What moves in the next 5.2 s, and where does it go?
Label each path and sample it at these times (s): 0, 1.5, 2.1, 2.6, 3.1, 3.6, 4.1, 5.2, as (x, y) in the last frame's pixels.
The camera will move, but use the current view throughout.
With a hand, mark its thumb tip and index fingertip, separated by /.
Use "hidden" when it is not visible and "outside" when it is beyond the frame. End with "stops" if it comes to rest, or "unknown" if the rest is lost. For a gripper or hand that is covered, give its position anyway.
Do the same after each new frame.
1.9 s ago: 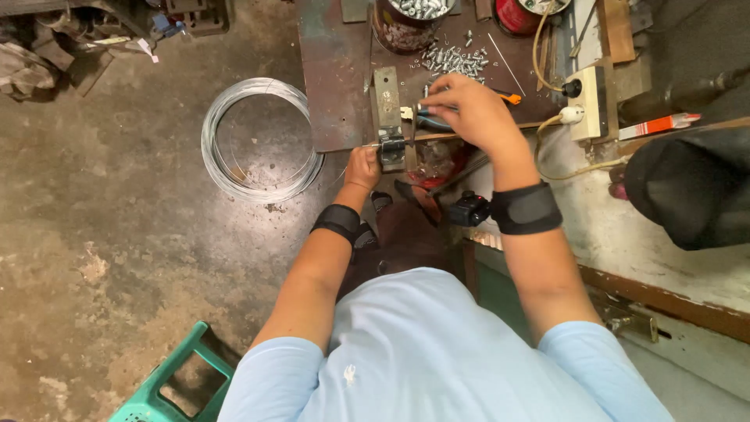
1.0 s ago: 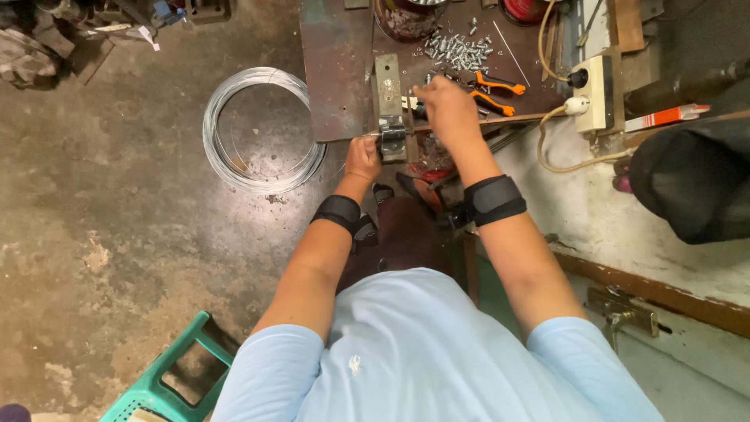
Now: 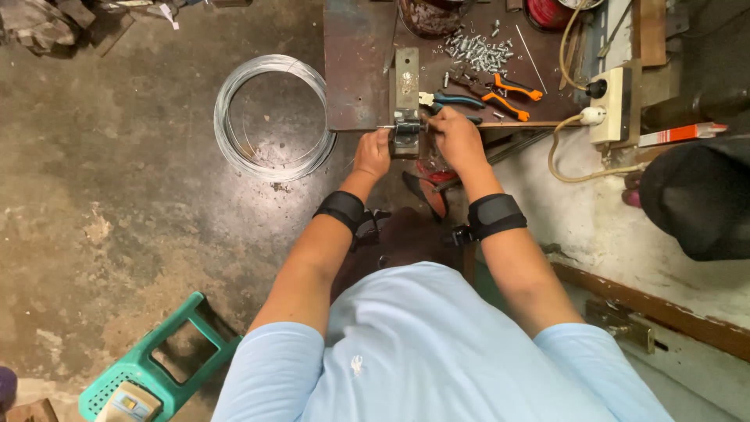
metal crank handle of the winding jig: (425, 125) (430, 97) (427, 150) (424, 110) (434, 105) (434, 131) (421, 149) (432, 100)
right hand: (441, 133)/(425, 119) (443, 85)/(439, 75) (439, 176)/(431, 164) (437, 115)/(428, 93) (451, 94)/(445, 81) (447, 147)/(443, 136) (438, 176)/(431, 166) (450, 93)/(446, 80)

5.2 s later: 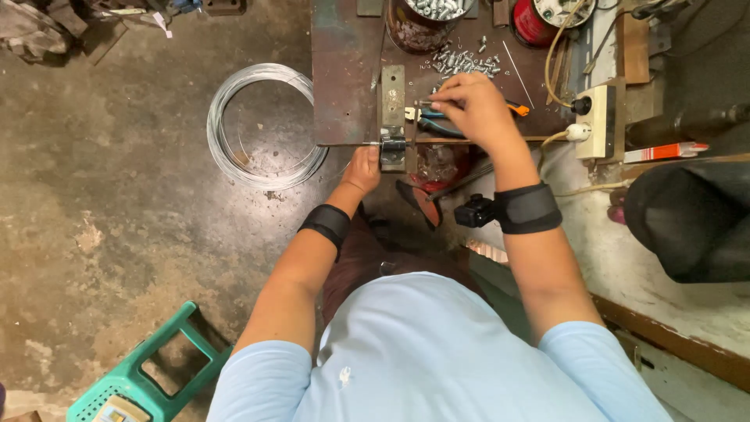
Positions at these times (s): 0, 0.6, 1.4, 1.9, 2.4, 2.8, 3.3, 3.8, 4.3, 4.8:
metal crank handle of the winding jig: (416, 120) (417, 156) (411, 125) (412, 146) (411, 145) (410, 147) (403, 168) (412, 148) (407, 159) (408, 123)
left hand: (374, 148)/(376, 151) (374, 148)/(375, 158) (370, 147)/(369, 157) (368, 149)/(368, 130) (372, 147)/(371, 128) (370, 155)/(371, 162) (365, 158)/(369, 155) stops
right hand: (433, 113)/(429, 99) (438, 167)/(434, 157) (423, 116)/(422, 106) (426, 155)/(420, 144) (419, 155)/(422, 149) (415, 154)/(418, 147) (412, 187)/(411, 180) (427, 158)/(419, 153) (414, 170)/(414, 159) (420, 110)/(418, 100)

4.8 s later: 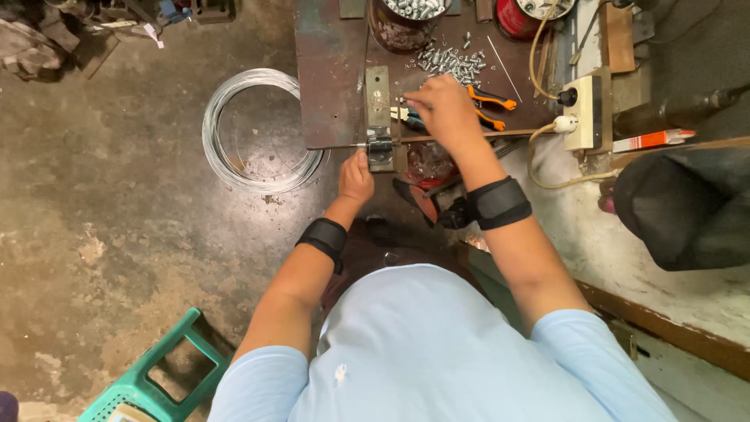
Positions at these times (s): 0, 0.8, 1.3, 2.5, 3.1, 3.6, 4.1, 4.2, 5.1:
metal crank handle of the winding jig: (400, 118) (397, 159) (399, 125) (397, 125) (399, 127) (402, 127) (404, 147) (405, 148) (409, 134)
right hand: (411, 105)/(409, 95) (408, 181)/(404, 166) (411, 123)/(404, 115) (410, 122)/(404, 111) (416, 124)/(405, 115) (419, 125)/(412, 115) (416, 157)/(411, 149) (414, 162)/(410, 154) (422, 135)/(419, 122)

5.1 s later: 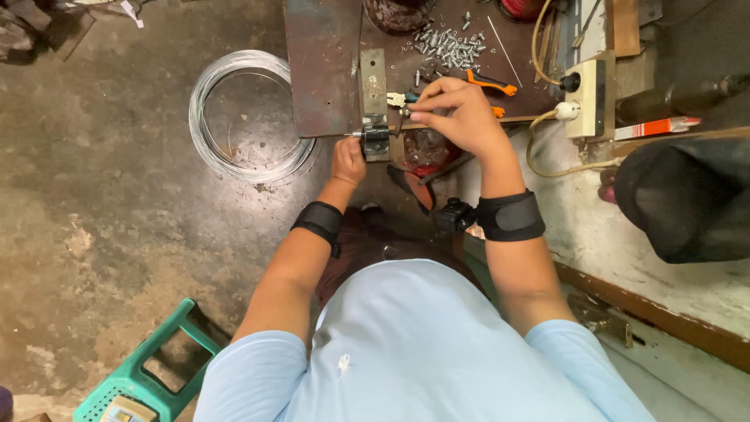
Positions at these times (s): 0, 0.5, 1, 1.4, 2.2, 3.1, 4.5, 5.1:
metal crank handle of the winding jig: (401, 121) (396, 103) (396, 132) (398, 146) (403, 130) stops
length of silver wire: (354, 135) (352, 131) (356, 126) (348, 131) (351, 130) (362, 110) (322, 31) (332, 30)
orange-handled cutters: (478, 87) (478, 87) (478, 87) (478, 87) (456, 83) (457, 65) outside outside
left hand: (355, 143)/(359, 140) (351, 135)/(357, 142) (360, 123)/(361, 141) (342, 120)/(338, 144) (358, 153)/(351, 139) (363, 111)/(363, 105) (388, 60)/(385, 58) (384, 68)/(393, 60)
right hand: (415, 122)/(411, 108) (406, 88)/(407, 80) (398, 143)/(403, 138) (407, 151)/(409, 156) (468, 111)/(475, 88) (466, 106)/(471, 88) (493, 42)/(501, 16) (491, 64)/(488, 55)

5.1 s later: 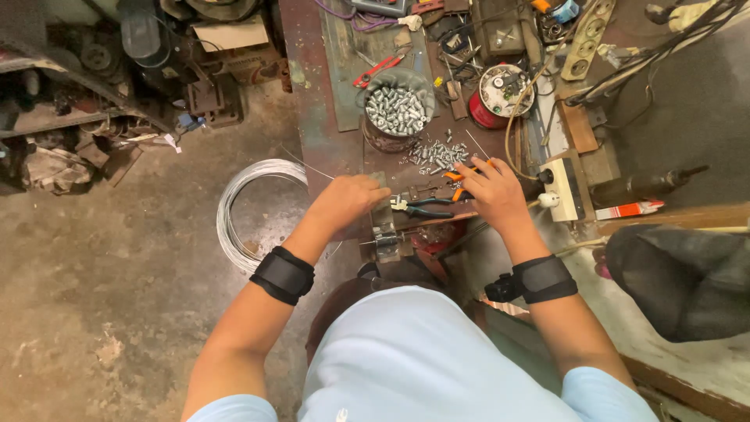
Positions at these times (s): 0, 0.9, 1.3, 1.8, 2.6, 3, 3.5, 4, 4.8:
right hand: (473, 188)/(469, 183) (465, 186)/(456, 178) (466, 184)/(450, 159) (468, 186)/(452, 164) (469, 188)/(451, 165) (468, 187)/(458, 164) (463, 184)/(459, 166) (465, 183)/(461, 169) (450, 215)/(464, 193)

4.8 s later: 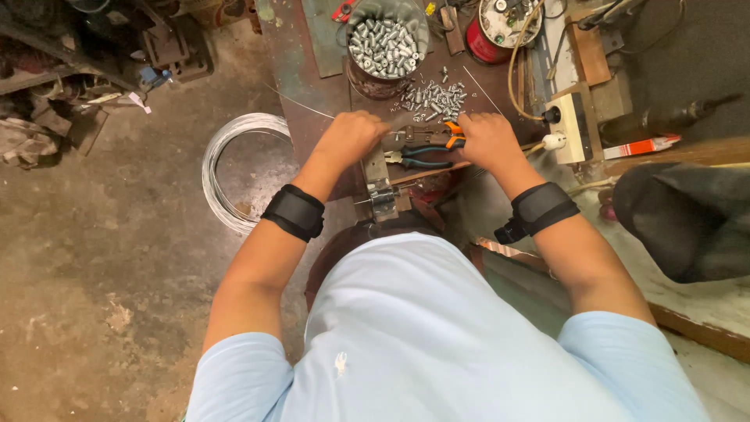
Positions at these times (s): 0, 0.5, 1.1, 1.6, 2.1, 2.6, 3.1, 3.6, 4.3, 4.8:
length of silver wire: (327, 116) (328, 114) (328, 115) (323, 114) (284, 123) (296, 111) (307, 105) (307, 90) stops
small silver wire coil: hidden hidden hidden hidden hidden hidden (385, 137) (391, 118) (409, 104) (372, 131)
left hand: (379, 136)/(384, 132) (380, 134)/(379, 134) (387, 133)/(375, 133) (383, 126)/(378, 125) (352, 135)/(345, 130) (358, 138)/(351, 133) (368, 142)/(360, 132) (364, 142)/(361, 135) (370, 128)/(364, 108) (370, 140)/(365, 127)
right hand: (451, 156)/(466, 129) (450, 159)/(468, 133) (465, 132)/(467, 129) (458, 138)/(469, 122) (443, 148)/(468, 131) (437, 149)/(457, 121) (410, 140)/(413, 126) (390, 127)/(392, 118) (419, 104)/(416, 98) (384, 129)/(381, 123)

